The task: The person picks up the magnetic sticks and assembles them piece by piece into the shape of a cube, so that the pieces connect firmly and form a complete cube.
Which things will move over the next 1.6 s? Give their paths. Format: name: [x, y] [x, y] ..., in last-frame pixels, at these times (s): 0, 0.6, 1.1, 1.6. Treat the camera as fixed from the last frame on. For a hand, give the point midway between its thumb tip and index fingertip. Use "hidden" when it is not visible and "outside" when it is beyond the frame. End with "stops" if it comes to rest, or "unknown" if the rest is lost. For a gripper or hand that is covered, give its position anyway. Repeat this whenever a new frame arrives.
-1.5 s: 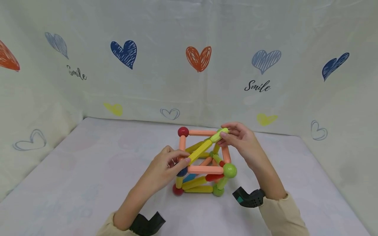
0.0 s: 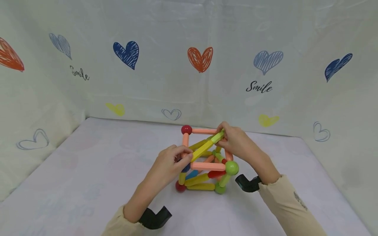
short lime green magnetic stick: [217, 137] [217, 131] [216, 127] [216, 124]
long yellow magnetic stick: [201, 149] [203, 141] [203, 136] [203, 133]
colorful magnetic stick cube frame: [207, 161] [208, 153] [207, 147] [208, 144]
left hand: [190, 158] [190, 149] [192, 143] [193, 139]
right hand: [216, 139] [215, 134] [215, 128] [215, 125]

